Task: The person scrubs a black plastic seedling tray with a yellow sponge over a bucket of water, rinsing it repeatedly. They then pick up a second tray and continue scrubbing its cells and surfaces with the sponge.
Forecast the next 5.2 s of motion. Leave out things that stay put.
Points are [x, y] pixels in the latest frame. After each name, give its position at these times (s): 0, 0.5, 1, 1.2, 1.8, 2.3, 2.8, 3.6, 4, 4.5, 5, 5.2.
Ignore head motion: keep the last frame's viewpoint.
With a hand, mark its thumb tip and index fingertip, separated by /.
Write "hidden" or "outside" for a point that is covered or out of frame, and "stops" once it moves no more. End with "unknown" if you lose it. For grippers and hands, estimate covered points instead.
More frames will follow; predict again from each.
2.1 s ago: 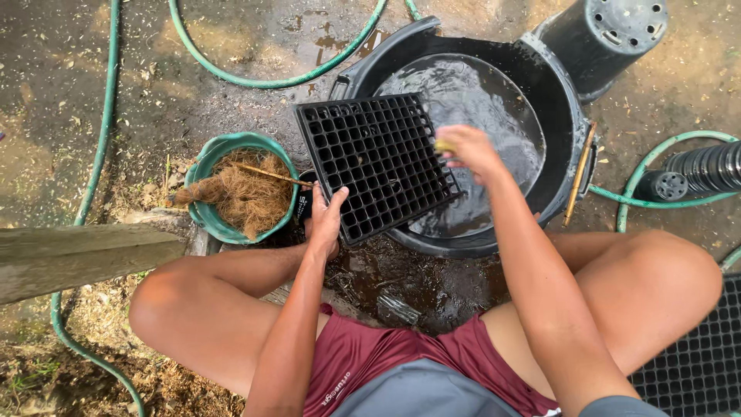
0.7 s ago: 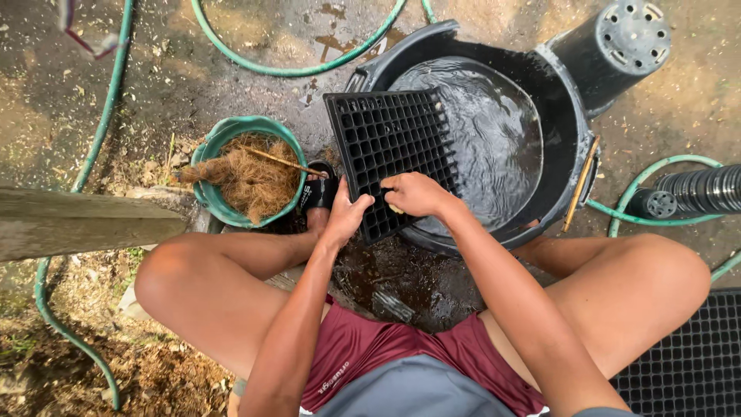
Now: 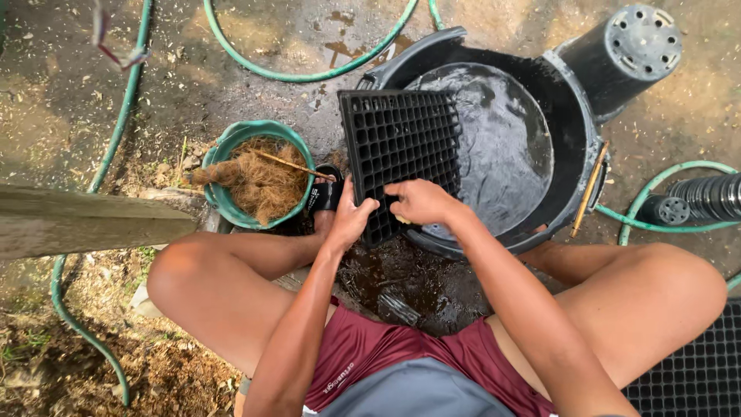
black plastic seedling tray: [402, 156] [402, 154] [404, 152] [408, 151] [407, 153] [401, 155] [399, 163] [406, 158] [431, 115] [448, 121] [443, 148] [442, 151]
yellow sponge: [402, 218] [386, 191] [398, 216] [403, 225] [497, 166] [499, 169] [400, 201] [408, 223] [437, 175] [443, 206] [437, 210] [434, 212]
left hand: [375, 201]/[362, 171] [369, 196]/[363, 168] [370, 198]/[365, 164] [371, 199]/[363, 164] [363, 193]/[358, 160] [356, 184]/[358, 173] [356, 192]/[358, 177] [378, 185]/[375, 172] [397, 141]/[383, 118] [414, 136]/[402, 92] [381, 172]/[387, 112] [377, 177]/[383, 121]
right hand: [394, 208]/[383, 196] [386, 182]/[383, 191] [403, 203]/[387, 187] [397, 214]/[386, 186] [505, 147]/[495, 148] [510, 147]/[503, 156] [393, 177]/[384, 188] [395, 214]/[401, 208] [423, 160]/[423, 158] [433, 189]/[427, 168] [422, 222]/[400, 187] [420, 204]/[415, 192]

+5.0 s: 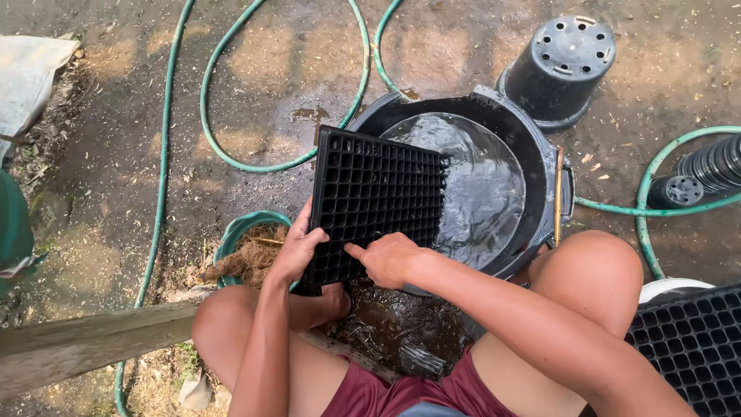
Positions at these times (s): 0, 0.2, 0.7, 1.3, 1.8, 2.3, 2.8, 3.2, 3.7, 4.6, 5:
black plastic seedling tray: [375, 203] [376, 205] [378, 200] [373, 196] [363, 198] [361, 197] [359, 194] [366, 190] [370, 187] [384, 189] [382, 184]
yellow sponge: [382, 258] [381, 260] [377, 265] [388, 232] [475, 219] [434, 229] [376, 242] [369, 229] hidden hidden hidden
left hand: [324, 238]/[320, 187] [323, 243]/[319, 195] [330, 240]/[328, 194] [323, 220]/[313, 187] [314, 223]/[300, 194] [327, 201]/[315, 187] [332, 201]/[322, 189] [332, 204]/[321, 182] [332, 205]/[327, 182] [337, 209]/[332, 183] [341, 206]/[337, 179]
right hand: [373, 272]/[350, 245] [364, 257]/[362, 246] [365, 255]/[357, 220] [373, 216]/[365, 213] [474, 210]/[476, 200] [359, 179]/[376, 201] [368, 232]/[349, 204] [348, 224]/[350, 203] [377, 241]/[357, 202] [372, 254]/[364, 207] [382, 239]/[365, 203]

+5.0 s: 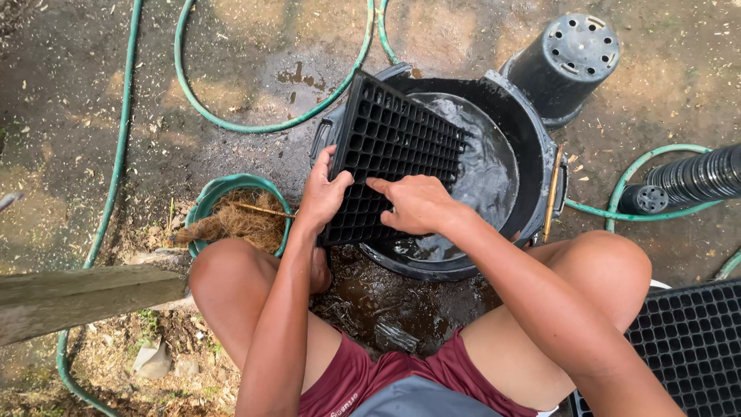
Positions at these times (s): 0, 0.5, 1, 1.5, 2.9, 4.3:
yellow sponge: hidden [395, 224] hidden hidden [466, 179] hidden
left hand: [349, 178]/[346, 149] [351, 176]/[348, 146] [361, 175]/[357, 143] [360, 177]/[356, 146] [333, 167]/[320, 140] [358, 167]/[343, 137]
right hand: [390, 217]/[376, 178] [380, 221]/[376, 178] [386, 208]/[373, 177] [385, 209]/[374, 182] [466, 166]/[462, 161] [389, 188]/[368, 162]

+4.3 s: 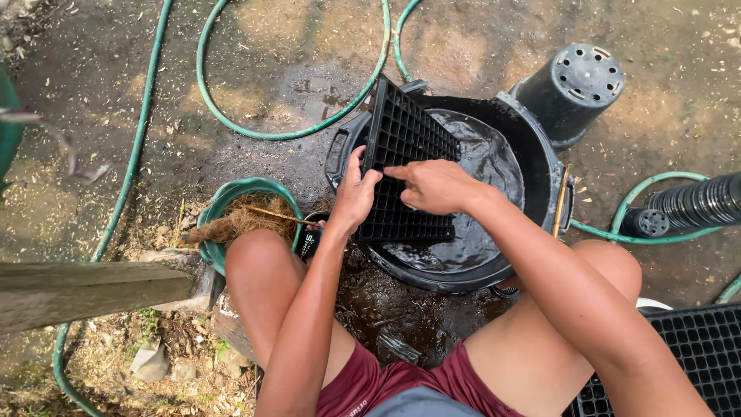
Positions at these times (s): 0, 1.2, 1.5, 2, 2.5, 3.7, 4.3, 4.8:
black plastic seedling tray: [410, 164] [429, 165] [429, 164] [436, 166] [434, 165] [430, 160] [432, 166] [423, 168]
yellow sponge: hidden hidden [394, 221] hidden hidden hidden hidden [409, 225]
left hand: [378, 173]/[365, 145] [382, 194]/[383, 148] [379, 192]/[376, 144] [386, 197]/[386, 148] [385, 196]/[382, 145] [383, 191]/[381, 140] [389, 204]/[388, 151] [376, 203]/[374, 155]
right hand: [409, 195]/[389, 169] [406, 202]/[389, 179] [387, 209]/[377, 180] [407, 208]/[395, 184] [406, 208]/[390, 182] [415, 197]/[401, 171] [405, 216]/[393, 188] [399, 230]/[385, 188]

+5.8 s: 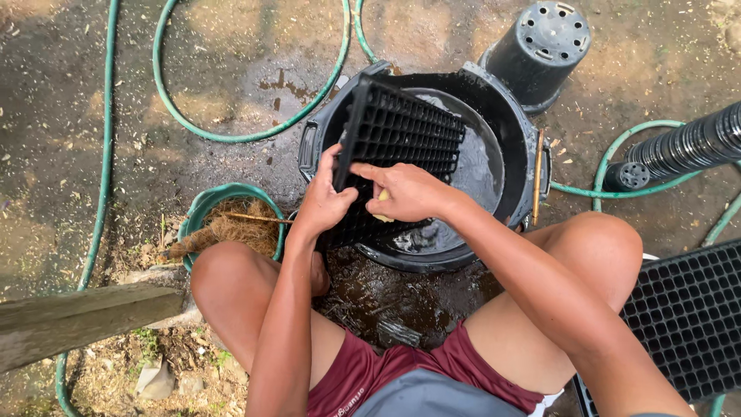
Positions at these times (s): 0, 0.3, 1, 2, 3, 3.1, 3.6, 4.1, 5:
black plastic seedling tray: [396, 154] [379, 160] [384, 148] [378, 157] [388, 144] [389, 142] [392, 144] [388, 152] [385, 152]
yellow sponge: [383, 206] [417, 151] [466, 186] [388, 168] [390, 189] [390, 191] [403, 208] [427, 198] [453, 170]
left hand: [350, 188]/[336, 142] [331, 185]/[314, 148] [320, 148]/[326, 134] [324, 147]/[333, 137] [341, 144]/[337, 131] [344, 145]/[341, 131] [344, 147]/[341, 131] [347, 150]/[339, 133] [347, 168]/[329, 137]
right hand: [374, 205]/[353, 168] [407, 140]/[406, 146] [477, 163]/[469, 170] [378, 159]/[372, 152] [391, 194]/[366, 169] [390, 198]/[365, 172] [400, 200]/[379, 181] [423, 192]/[428, 187] [456, 149]/[455, 157]

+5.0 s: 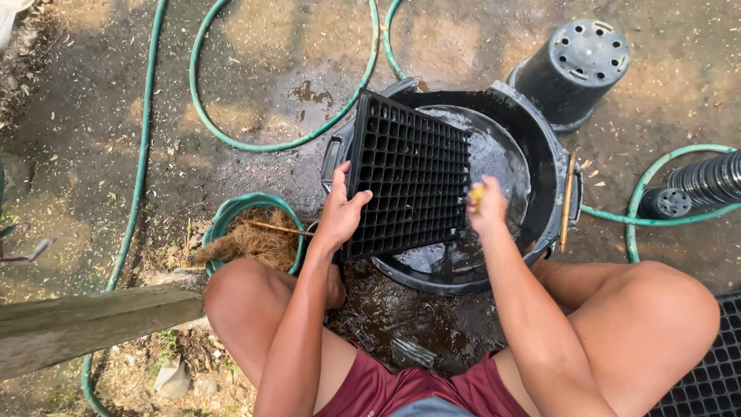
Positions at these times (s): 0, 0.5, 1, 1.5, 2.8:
black plastic seedling tray: [406, 177] [403, 187] [408, 177] [392, 189] [373, 211]
yellow sponge: [476, 195] [391, 169] hidden hidden [567, 211]
left hand: [367, 192]/[351, 160] [373, 198]/[356, 165] [367, 194]/[356, 162] [332, 210]/[332, 177] [322, 227]/[328, 191]
right hand: [480, 173]/[478, 181] [375, 159]/[383, 160] [424, 207]/[415, 180] [413, 220]/[396, 189] [554, 196]/[576, 193]

